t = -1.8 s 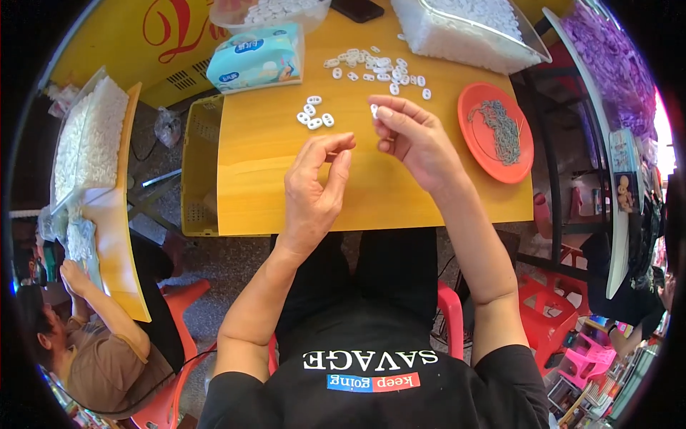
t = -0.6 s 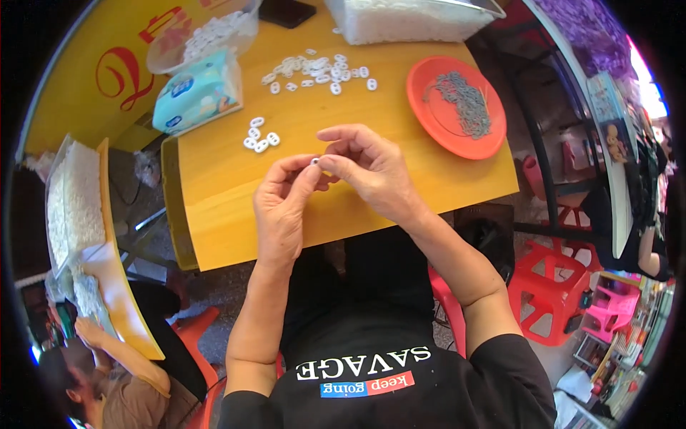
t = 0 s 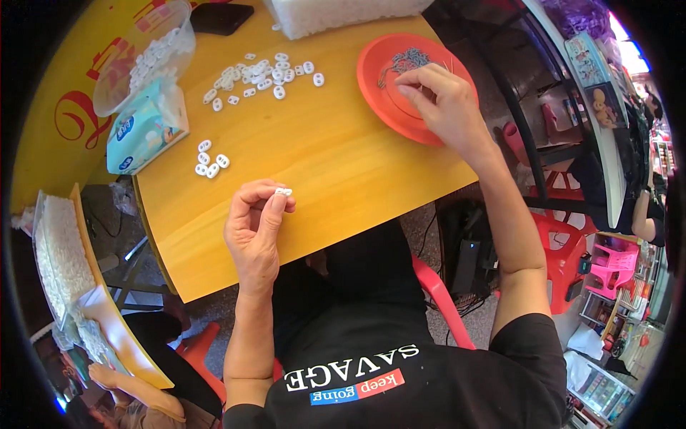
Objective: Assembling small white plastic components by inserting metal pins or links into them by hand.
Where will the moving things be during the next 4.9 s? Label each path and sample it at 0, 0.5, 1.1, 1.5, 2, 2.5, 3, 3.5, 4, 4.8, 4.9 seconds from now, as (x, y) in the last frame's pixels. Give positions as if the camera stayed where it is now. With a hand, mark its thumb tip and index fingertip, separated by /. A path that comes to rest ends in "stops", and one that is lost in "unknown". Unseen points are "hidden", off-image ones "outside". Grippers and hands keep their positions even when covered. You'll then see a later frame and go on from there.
small white two-hole plastic insert: (284, 192) (285, 195) (286, 194) (284, 195) (281, 186) stops
right hand: (405, 88)/(403, 83) (399, 87)/(396, 82) (388, 87)/(390, 82) (396, 83)/(397, 79) (297, 169)/(304, 171) (290, 175)/(297, 173) (283, 178)/(291, 175) (289, 177)/(277, 165) (288, 185)/(287, 177) (289, 185)/(278, 160) (284, 184)/(274, 161)

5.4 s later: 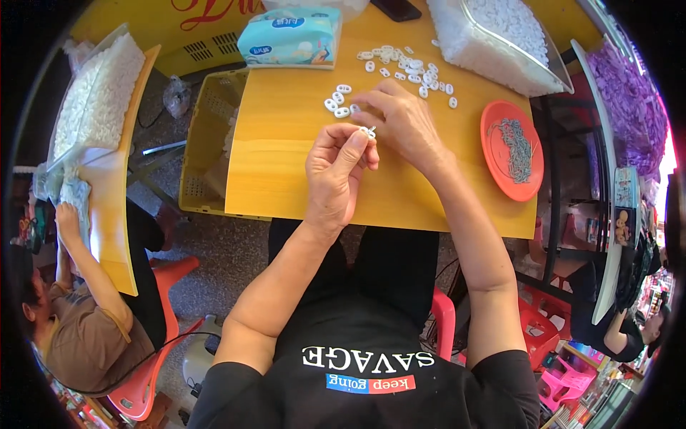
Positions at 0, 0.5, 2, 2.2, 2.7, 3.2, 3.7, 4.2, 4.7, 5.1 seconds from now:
small white two-hole plastic insert: (391, 147) (379, 139) (385, 147) (390, 148) (392, 154) (386, 149) stops
white oval plastic shell: (355, 109) (398, 118) (389, 137) (396, 138) (405, 137) (402, 144) stops
small metal pin: (395, 146) (385, 136) hidden hidden (398, 151) (389, 150) hidden hidden hidden hidden
right hand: (363, 111)/(363, 100) (408, 120)/(400, 111) (402, 145)/(396, 135) (405, 144)/(400, 134) (411, 139)/(405, 128) (409, 146)/(402, 134) (405, 150)/(399, 137) stops

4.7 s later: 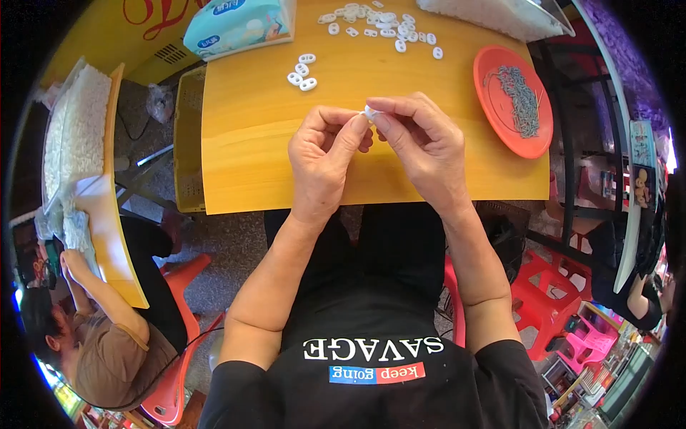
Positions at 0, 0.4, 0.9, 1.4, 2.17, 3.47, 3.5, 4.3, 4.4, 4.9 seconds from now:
small white two-hole plastic insert: (363, 115) (366, 113) (368, 129) (370, 146) hidden hidden hidden hidden hidden hidden
white oval plastic shell: (371, 112) (371, 110) (371, 124) (372, 144) hidden hidden hidden hidden hidden hidden
small white two-hole plastic insert: (352, 32) (352, 32) (352, 32) (352, 32) (352, 32) (352, 32) (352, 32) (369, 102) (368, 107) (415, 125)
left hand: (362, 121)/(362, 119) (357, 114)/(363, 113) (362, 128)/(395, 112) (368, 160)/(402, 147) (184, 126)/(165, 109) (356, 116)/(360, 106) unknown
right hand: (383, 117)/(376, 103) (382, 116)/(373, 102) (391, 130)/(390, 70) (388, 158)/(395, 76) (385, 36)/(383, 31) (348, 51)/(342, 44) (349, 48)/(345, 41) (380, 104)/(386, 97) (379, 112)/(384, 106) (435, 131)/(436, 125)

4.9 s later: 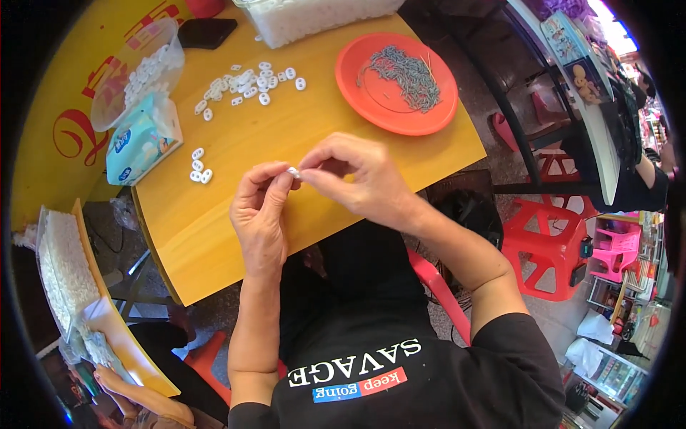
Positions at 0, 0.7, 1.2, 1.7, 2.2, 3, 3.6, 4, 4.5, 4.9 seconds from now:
small white two-hole plastic insert: (294, 173) (296, 172) (280, 162) (276, 159) (274, 159) (275, 160) (272, 160) stops
left hand: (282, 177)/(281, 166) (287, 177)/(287, 164) (273, 164)/(277, 156) (272, 162)/(271, 151) (272, 163)/(271, 155) (272, 163)/(271, 156) (269, 164)/(269, 159) (264, 160)/(264, 155) (271, 164)/(269, 159) (267, 164)/(265, 160)
right hand: (312, 168)/(314, 161) (391, 92)/(390, 86) (332, 124)/(323, 118) (289, 146)/(286, 149) (288, 146)/(286, 150) (285, 148)/(284, 152) (278, 153)/(280, 156) (281, 149)/(276, 136) (280, 156)/(273, 131) (275, 160)/(274, 146)

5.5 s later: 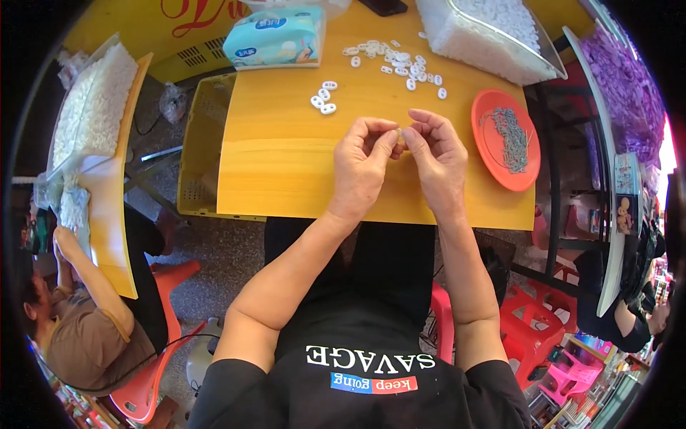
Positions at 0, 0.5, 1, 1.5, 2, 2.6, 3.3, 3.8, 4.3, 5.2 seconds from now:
small white two-hole plastic insert: (399, 132) (397, 134) (372, 126) (342, 119) (386, 126) (390, 127) (385, 142) (376, 155) (257, 116) hidden
white oval plastic shell: (329, 85) (329, 85) (324, 85) (379, 104) (404, 123) (398, 124) (392, 135) (379, 151) (258, 115) hidden
small white two-hole plastic insert: (387, 70) (387, 70) (387, 70) (387, 70) (387, 70) (387, 70) (387, 70) (387, 70) (387, 70) (373, 92)
small metal pin: hidden (399, 140) (376, 129) (349, 117) (392, 128) hidden hidden hidden hidden hidden
right hand: (406, 132)/(411, 114) (407, 127)/(407, 112) (332, 83)/(328, 77) (392, 102)/(378, 93) (417, 125)/(402, 107) (404, 130)/(400, 112) (406, 136)/(392, 113) (398, 155)/(405, 99) (387, 129)/(385, 101) (382, 89)/(379, 81)

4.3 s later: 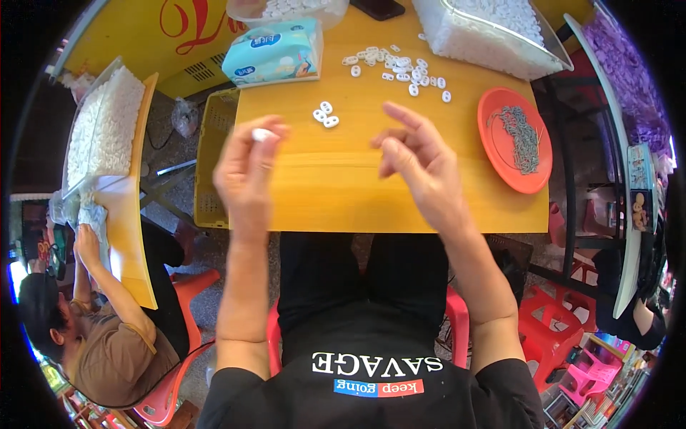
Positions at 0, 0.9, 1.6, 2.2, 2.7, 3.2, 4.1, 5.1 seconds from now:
small white two-hole plastic insert: (388, 76) (378, 100) (416, 164) hidden hidden hidden (408, 154) (406, 148)
left hand: (273, 136)/(275, 120) (344, 142)/(348, 124) (408, 165)/(407, 161) unknown
right hand: (391, 140)/(388, 110) (386, 97)/(384, 89) (477, 141)/(473, 131) (499, 116)/(499, 113) (510, 140)/(515, 137) (505, 134)/(504, 130) (473, 140)/(464, 125) (422, 147)/(421, 125)

